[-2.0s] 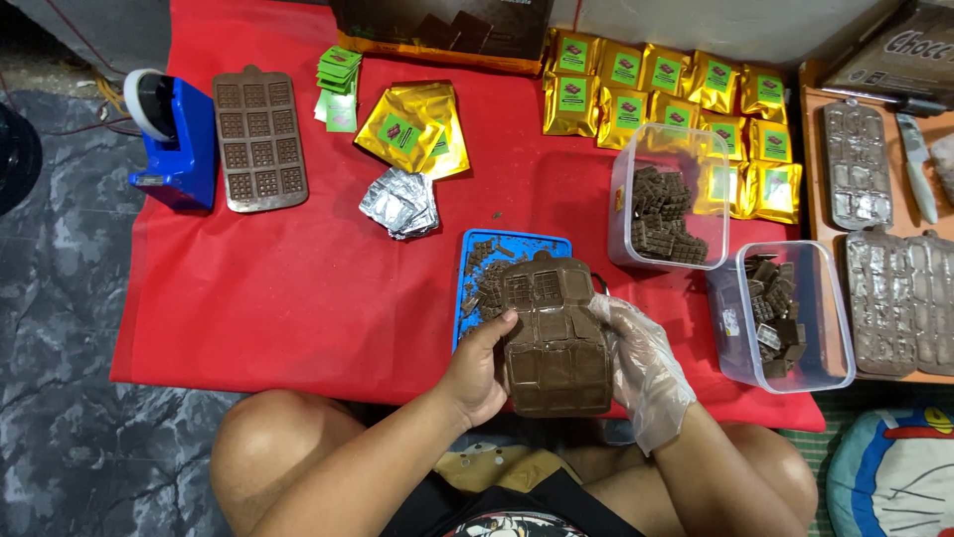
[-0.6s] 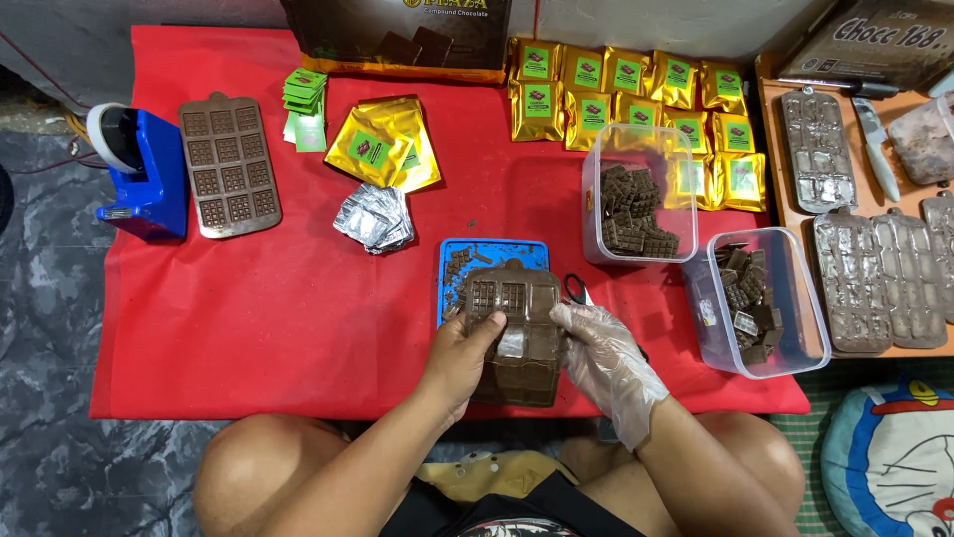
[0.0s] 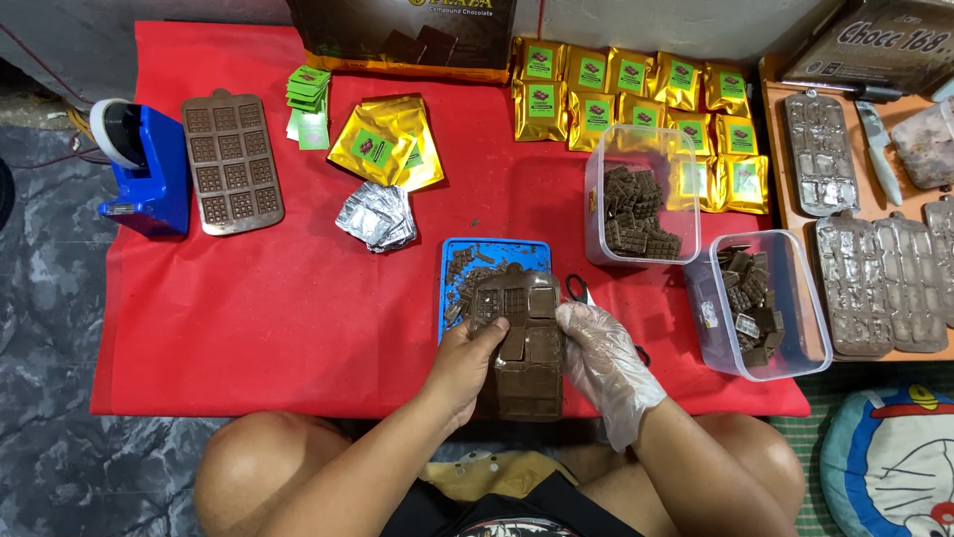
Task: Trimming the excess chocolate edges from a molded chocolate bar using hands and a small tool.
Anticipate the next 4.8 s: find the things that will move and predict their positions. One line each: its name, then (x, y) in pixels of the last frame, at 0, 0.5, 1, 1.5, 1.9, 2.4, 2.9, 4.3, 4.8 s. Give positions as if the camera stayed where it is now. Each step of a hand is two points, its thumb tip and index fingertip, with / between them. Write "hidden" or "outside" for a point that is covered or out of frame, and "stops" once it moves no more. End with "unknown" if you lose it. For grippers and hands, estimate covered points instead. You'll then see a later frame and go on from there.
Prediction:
brown silicone chocolate mold: (517, 342) (517, 340) (520, 339) (521, 341) (517, 339) (489, 317) (476, 349) (497, 368) (499, 370)
left hand: (508, 319)/(509, 326) (508, 321)/(511, 325) (510, 323)/(516, 327) (517, 329)/(523, 331) (513, 327)/(519, 329) (490, 313)/(489, 311) (472, 327)/(480, 330) (489, 339)/(489, 340) (482, 341)/(482, 346)
right hand: (547, 312)/(557, 313) (547, 317)/(555, 319) (544, 322)/(550, 319) (544, 316)/(548, 309) (544, 304)/(576, 253) (545, 302)/(558, 291) (533, 300)/(523, 297) (532, 312)/(538, 315) (526, 302)/(541, 310)

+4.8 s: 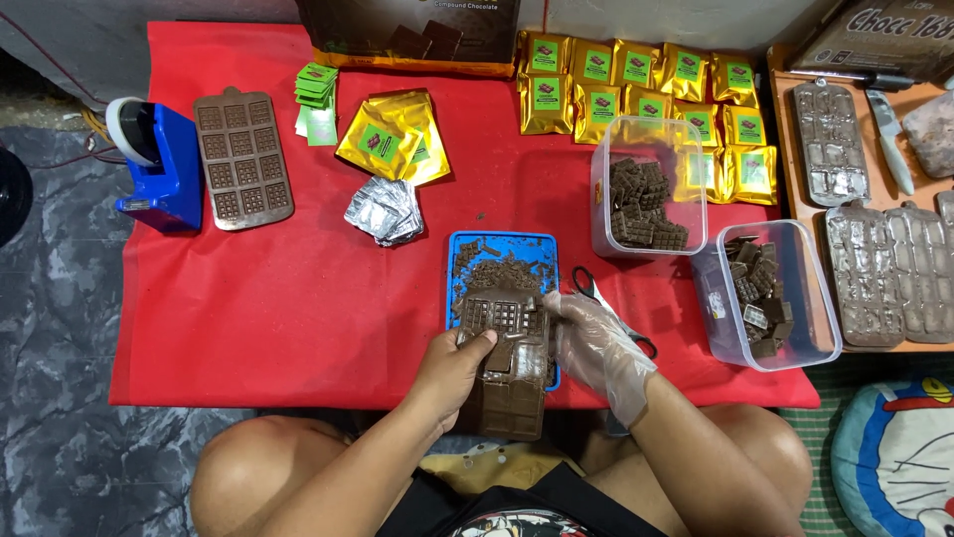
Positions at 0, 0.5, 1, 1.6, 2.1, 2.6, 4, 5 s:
brown silicone chocolate mold: (504, 359) (505, 361) (504, 366) (508, 368) (508, 369) (500, 342) (513, 341) (495, 326)
left hand: (487, 331)/(487, 336) (481, 333)/(482, 337) (480, 338)/(481, 338) (499, 338)/(497, 343) (499, 337)/(501, 344) (483, 313)/(486, 325) (510, 329)/(514, 340) (481, 296)/(488, 301)
right hand: (531, 292)/(545, 300) (532, 300)/(537, 300) (540, 318)/(540, 310) (527, 307)/(530, 308) (520, 310)/(525, 308) (523, 321)/(528, 312) (498, 309)/(513, 302) (498, 313)/(501, 307)

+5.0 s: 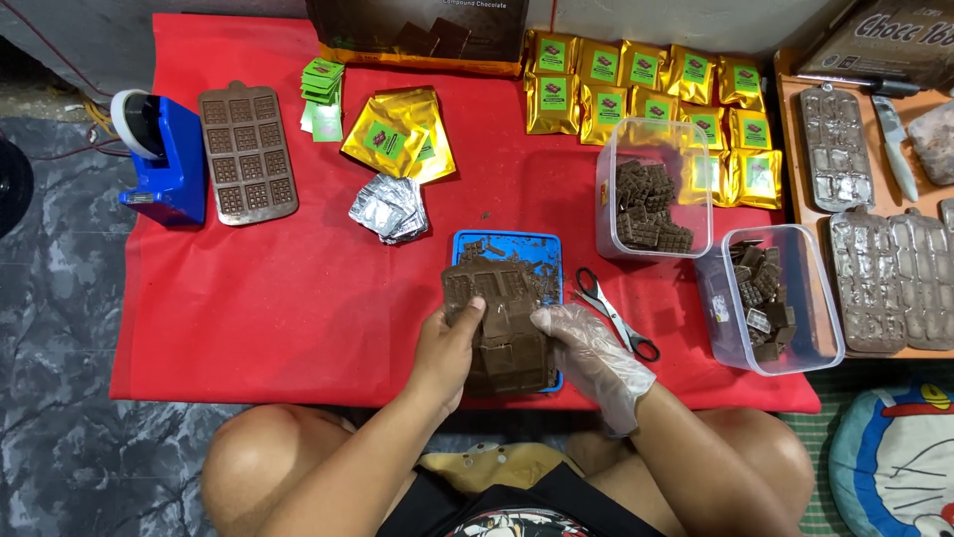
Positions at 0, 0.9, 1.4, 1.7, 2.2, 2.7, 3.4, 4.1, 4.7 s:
left hand: (486, 296)/(493, 301) (478, 302)/(486, 305) (481, 310)/(493, 318) (476, 324)/(488, 335) (474, 310)/(482, 322) (489, 317)/(496, 324) (472, 323)/(475, 326) (495, 325)/(501, 337) (474, 313)/(477, 333)
right hand: (503, 314)/(506, 308) (533, 324)/(536, 313) (524, 318)/(531, 302) (500, 300)/(516, 300) (521, 324)/(532, 316) (544, 313)/(552, 310) (534, 317)/(540, 309) (516, 337)/(524, 297) (559, 284)/(562, 285)

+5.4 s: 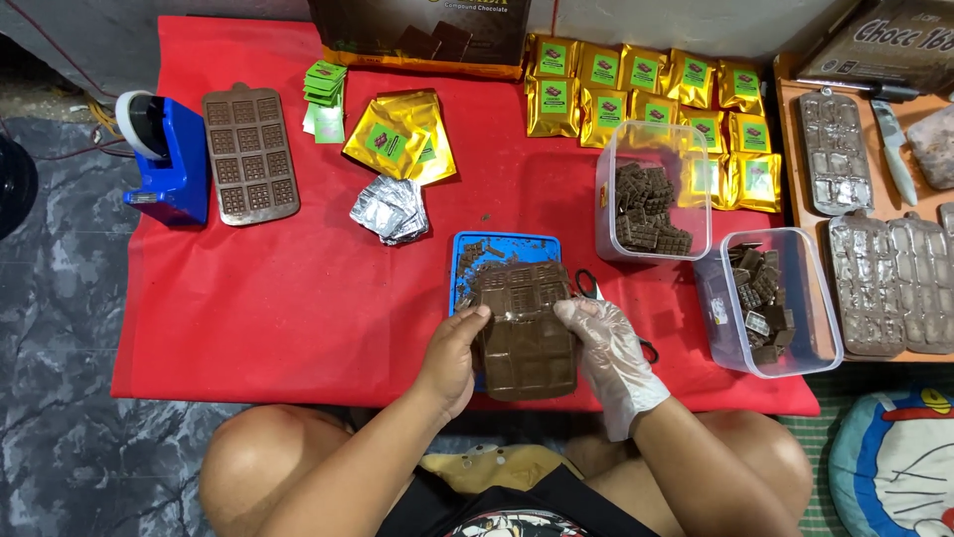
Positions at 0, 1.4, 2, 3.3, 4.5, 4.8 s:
brown silicone chocolate mold: (525, 330) (517, 325) (516, 350) (543, 327) stops
left hand: (486, 313)/(493, 314) (488, 310)/(495, 311) (480, 306)/(490, 315) (486, 319)/(500, 319) (511, 338)/(511, 314) (518, 339)/(509, 313)
right hand: (545, 305)/(554, 309) (544, 314)/(548, 316) (538, 322)/(542, 317) (579, 298)/(580, 299) (568, 290)/(572, 300) (567, 291)/(570, 301)

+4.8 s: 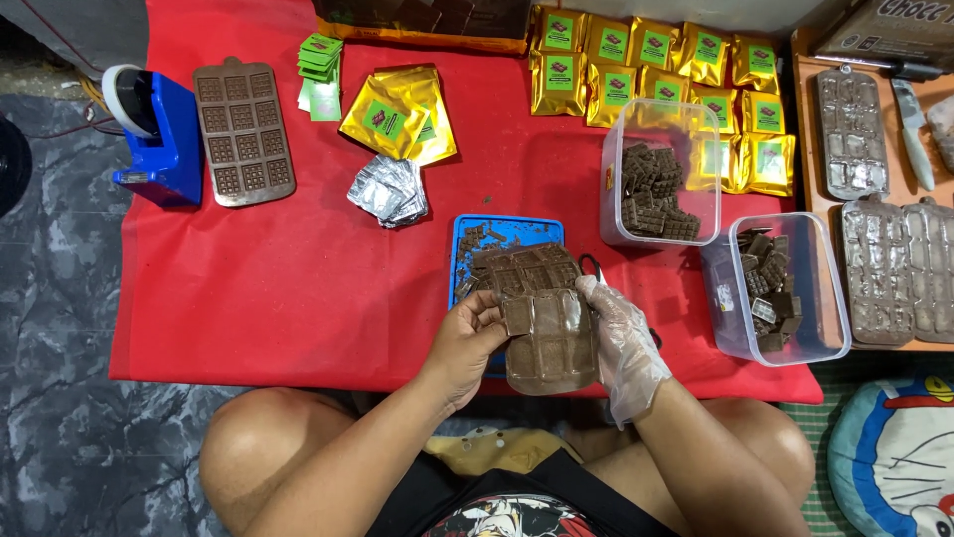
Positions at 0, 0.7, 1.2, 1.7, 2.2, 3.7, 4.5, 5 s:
brown silicone chocolate mold: (544, 318) (545, 311) (547, 316) (526, 310) (523, 315) (518, 313) (515, 310) (502, 307)
small chocolate bar piece: (547, 313) (544, 311) (544, 317) (526, 303) (520, 304) (515, 301) (513, 307) (519, 313)
left hand: (519, 326)/(509, 300) (506, 308)/(513, 316) (517, 317)/(524, 322) (508, 303)/(516, 299) (505, 300)/(509, 297) (526, 304)/(511, 287) (526, 309)/(511, 285) (516, 311)/(507, 283)
right hand: (570, 278)/(572, 288) (555, 266)/(563, 268) (570, 281)/(573, 282) (575, 298)/(580, 302) (567, 309)/(574, 311) (559, 308)/(564, 311) (553, 315)/(581, 275) (531, 330)/(531, 294)

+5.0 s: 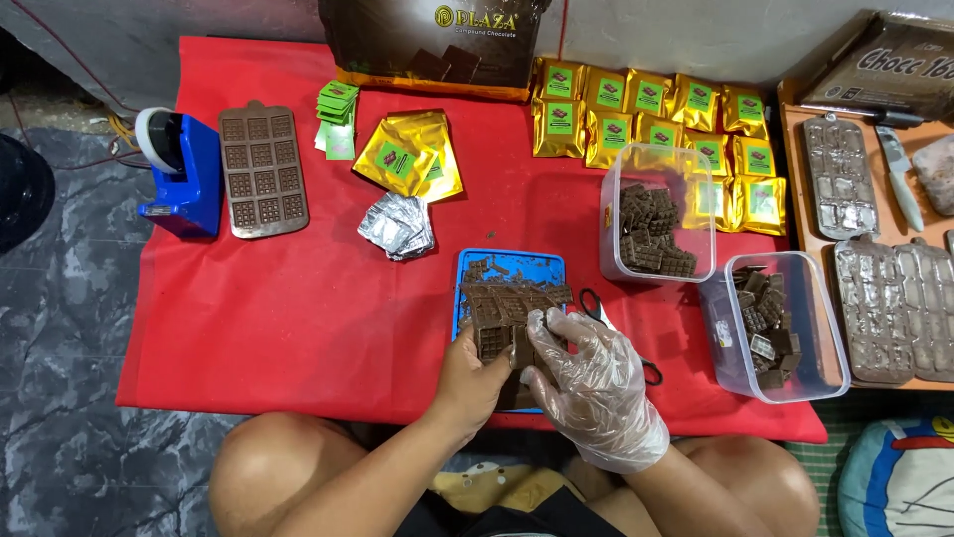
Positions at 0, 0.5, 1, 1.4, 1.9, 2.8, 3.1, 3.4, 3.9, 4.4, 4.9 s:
brown silicone chocolate mold: (507, 339) (506, 338) (509, 337) (466, 308) (515, 340) (524, 346) (522, 347) (518, 346) (510, 343) (503, 337) (499, 336)
small chocolate bar piece: (523, 345) (531, 345) (579, 323) hidden hidden hidden hidden hidden hidden hidden hidden
left hand: (520, 342)/(511, 315) (524, 347)/(523, 324) (516, 349)/(514, 332) (463, 323)/(461, 306) (509, 343)/(508, 320) (511, 344)/(506, 324) (517, 346)/(511, 330) (512, 351)/(508, 336) (509, 349)/(505, 337) (508, 342)/(500, 324) (505, 346)/(498, 315)
right hand: (534, 362)/(534, 327) (543, 353)/(542, 329) (560, 316)/(564, 317) (539, 330)/(541, 308) (562, 341)/(560, 345) (550, 347)/(563, 348) (540, 349)/(557, 352) (524, 340)/(540, 350) (541, 337)/(541, 355) (539, 354)/(521, 337) (557, 347)/(528, 299)

